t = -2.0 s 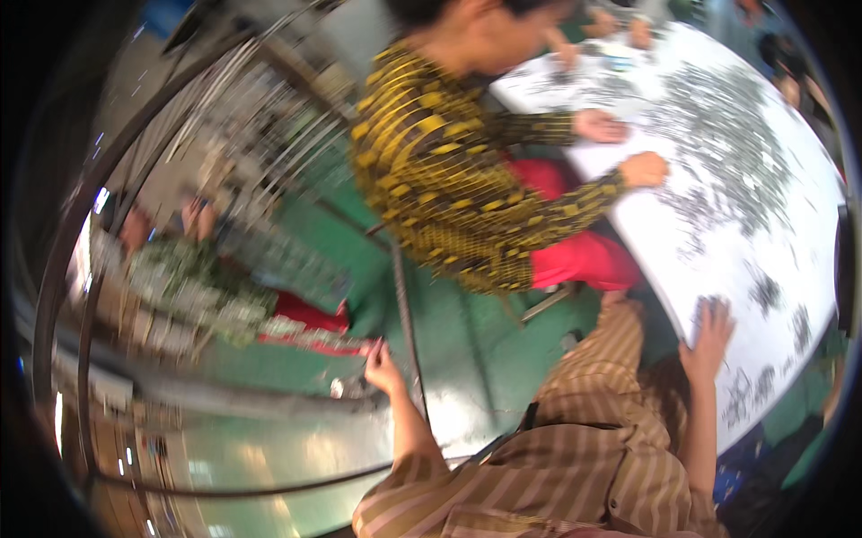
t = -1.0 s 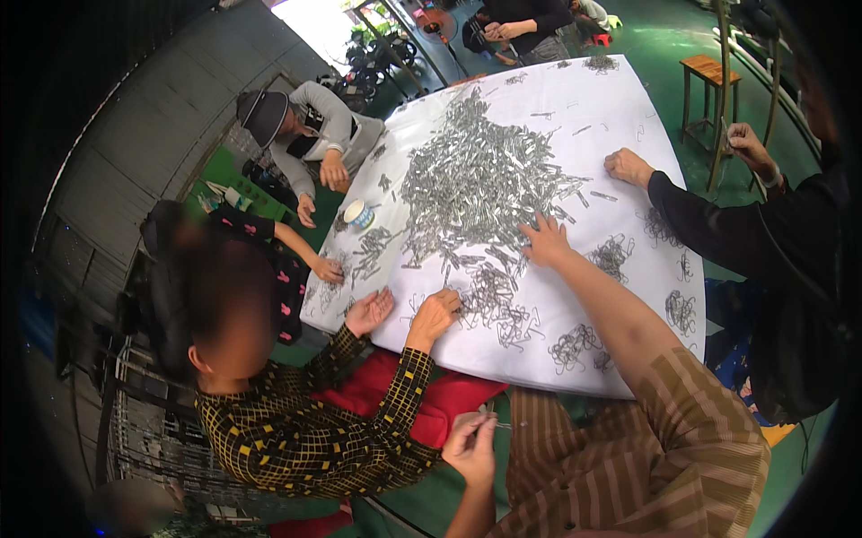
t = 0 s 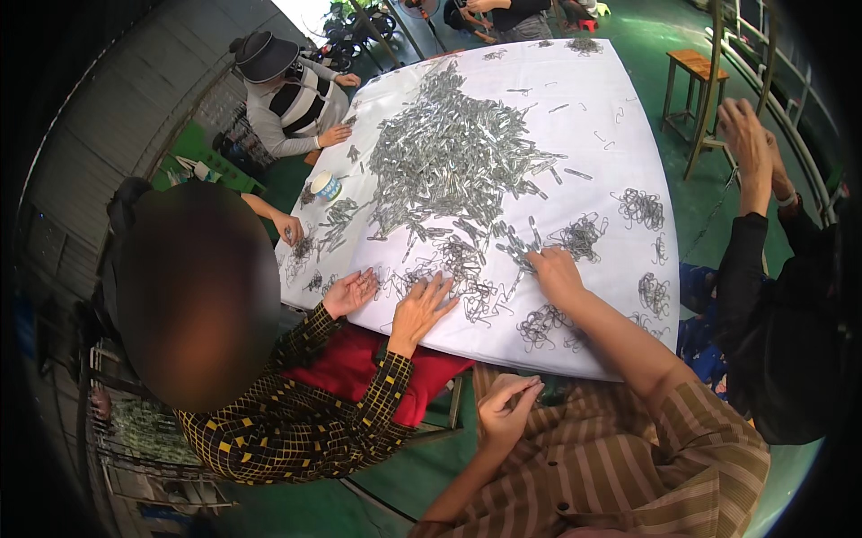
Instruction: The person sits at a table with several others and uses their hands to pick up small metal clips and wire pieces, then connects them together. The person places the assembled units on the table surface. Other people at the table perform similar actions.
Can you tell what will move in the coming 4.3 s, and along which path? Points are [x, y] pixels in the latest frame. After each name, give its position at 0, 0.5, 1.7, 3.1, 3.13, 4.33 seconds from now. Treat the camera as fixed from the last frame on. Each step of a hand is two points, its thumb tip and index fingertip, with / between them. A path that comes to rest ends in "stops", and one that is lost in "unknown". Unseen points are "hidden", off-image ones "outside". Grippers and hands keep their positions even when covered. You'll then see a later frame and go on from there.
chain of metal clips and wire hooks: [541, 381] [547, 376] [539, 366] [530, 360] stops
left hand: [535, 385]/[532, 381] [542, 380]/[537, 375] [538, 376]/[533, 371] [477, 316]/[475, 318] [476, 315]/[475, 317] [523, 360]/[518, 355]
right hand: [539, 269]/[531, 260] [542, 286]/[536, 270] [542, 356]/[532, 327] [542, 379]/[529, 354] [542, 379]/[529, 354] [536, 376]/[529, 342]

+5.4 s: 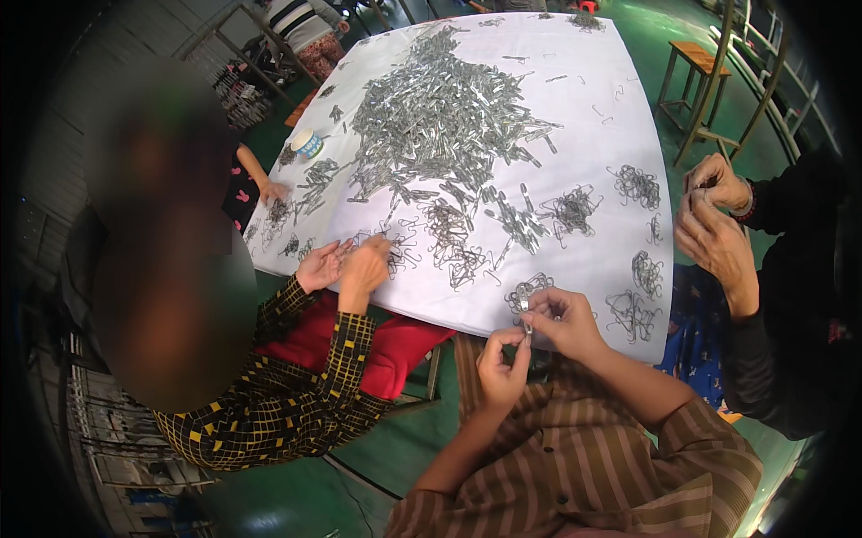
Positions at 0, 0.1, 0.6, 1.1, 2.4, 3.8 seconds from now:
left hand: [524, 342]/[520, 339] [525, 342]/[520, 339] [522, 346]/[522, 341] [487, 289]/[486, 286] [516, 324]/[513, 321] [523, 334]/[517, 329]
right hand: [524, 316]/[527, 310] [526, 318]/[530, 312] [535, 332]/[540, 325] [535, 340]/[541, 333] [547, 236]/[548, 232] [526, 318]/[533, 314]

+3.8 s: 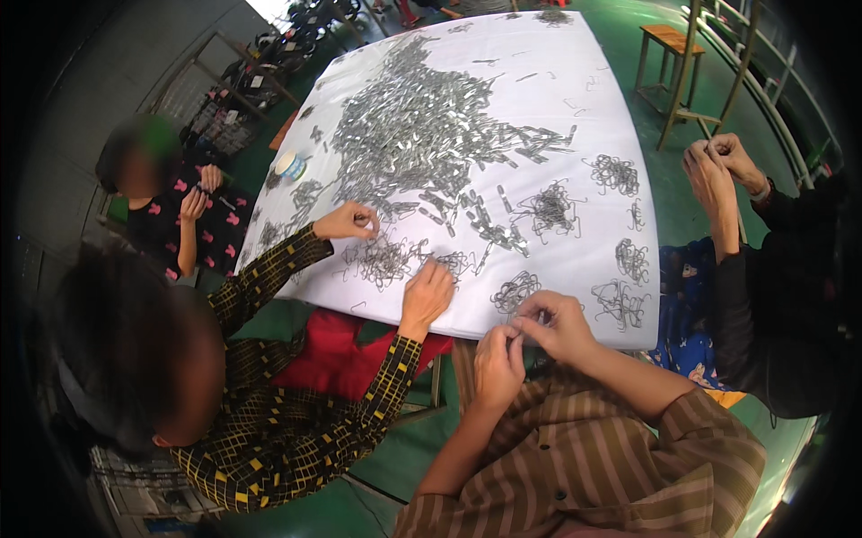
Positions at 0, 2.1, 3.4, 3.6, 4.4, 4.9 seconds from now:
chain of metal clips and wire hooks: [513, 327] [489, 363] [507, 363] [521, 351] [526, 346] [531, 342]
left hand: [517, 336]/[510, 332] [438, 312]/[450, 308] [459, 291]/[460, 291] [470, 272]/[464, 256] [464, 286]/[471, 277] [475, 297]/[476, 294]
right hand: [517, 323]/[523, 318] [501, 378]/[507, 369] [513, 374]/[521, 368] [527, 364]/[535, 359] [533, 358]/[540, 352] [536, 354]/[543, 350]

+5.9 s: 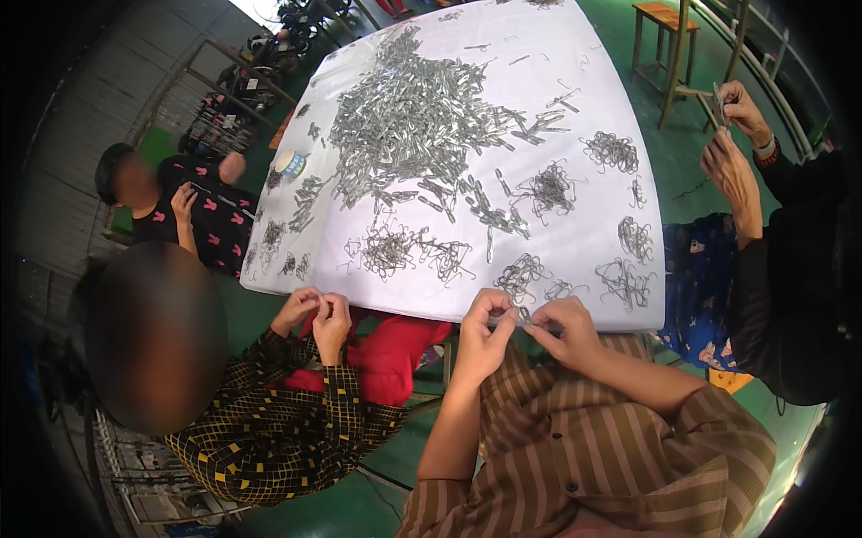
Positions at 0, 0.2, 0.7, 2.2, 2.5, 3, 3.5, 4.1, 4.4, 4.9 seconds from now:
left hand: [513, 310]/[509, 310] [513, 302]/[509, 300] [512, 316]/[508, 313] [518, 323]/[513, 315] [448, 283]/[447, 284] [455, 284]/[453, 285] [512, 317]/[509, 314] [510, 314]/[506, 313] [506, 323]/[503, 321] [515, 335]/[511, 332]
right hand: [532, 329]/[539, 326] [531, 326]/[540, 323] [535, 297]/[537, 285] [526, 310]/[534, 305] [526, 325]/[534, 320] [533, 332]/[540, 327] [527, 332]/[534, 326] [529, 335]/[538, 330] [529, 291]/[531, 281] [523, 232]/[525, 223]

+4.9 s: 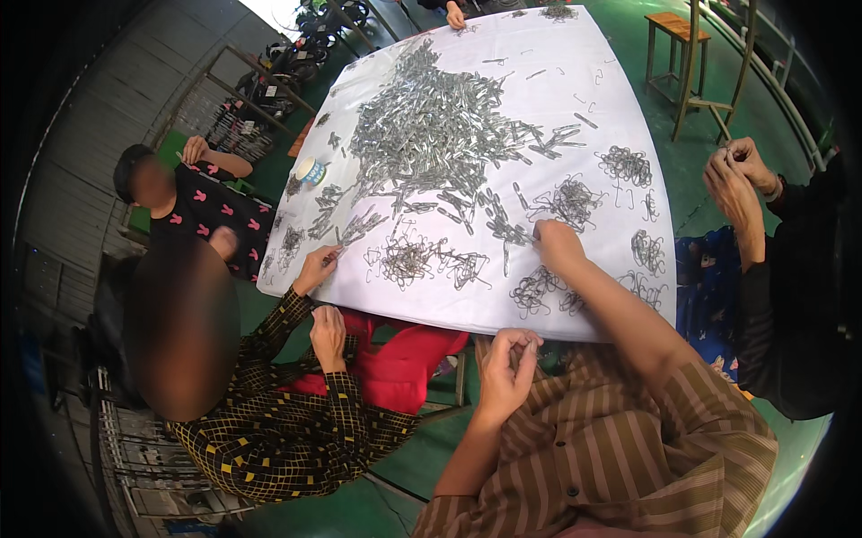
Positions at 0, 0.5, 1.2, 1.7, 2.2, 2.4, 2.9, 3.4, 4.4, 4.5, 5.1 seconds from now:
chain of metal clips and wire hooks: [536, 346] [540, 326] [534, 317] [542, 313] [531, 319] [527, 323] [531, 353] [532, 347] [525, 318] [525, 316] [530, 312]
flat silver metal clip: hidden hidden hidden hidden hidden hidden [531, 223] [528, 265] [515, 295] stops
left hand: [529, 345]/[526, 342] [539, 334]/[535, 333] [477, 290]/[479, 284] [472, 292]/[471, 291] [522, 316]/[519, 313] [520, 318]/[517, 311] [520, 348]/[515, 343] [526, 340]/[523, 335] [472, 292]/[469, 291] [470, 290]/[466, 289] [469, 285]/[468, 285]
right hand: [539, 245]/[541, 237] [534, 314]/[542, 307] [538, 325]/[546, 322] [544, 324]/[552, 319] [538, 331]/[547, 326] [538, 334]/[544, 328] [532, 239]/[534, 234] [527, 263]/[527, 258] [527, 311]/[526, 302] stops

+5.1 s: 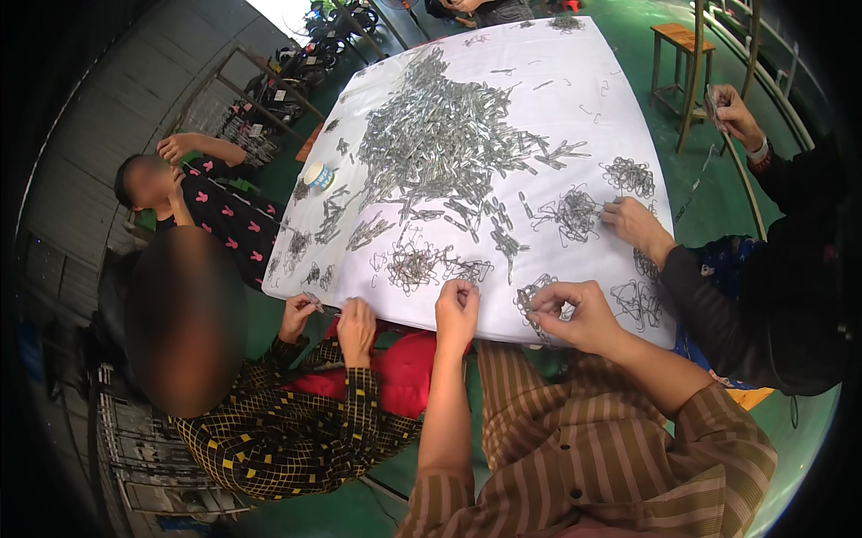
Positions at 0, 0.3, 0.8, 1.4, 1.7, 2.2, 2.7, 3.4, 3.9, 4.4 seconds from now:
chain of metal clips and wire hooks: [533, 317] [523, 310] [530, 320] [357, 238] [266, 375] [206, 489] outside outside outside outside
flat silver metal clip: [523, 299] [519, 303] [519, 324] [126, 260] [95, 341] hidden hidden hidden hidden hidden
bent wire hook: [467, 286] [506, 305] [512, 306] hidden hidden hidden hidden hidden hidden hidden
left hand: [474, 291]/[473, 291] [505, 308]/[500, 305] [503, 308]/[497, 303] [59, 244]/[64, 223] unknown
right hand: [535, 316]/[534, 308] [531, 318]/[530, 312] [535, 325]/[533, 309] [531, 331]/[521, 287] [534, 339]/[518, 293] [539, 328]/[520, 289] [542, 318]/[521, 283] [548, 303]/[524, 278] [554, 291]/[531, 270] [552, 288]/[532, 265]

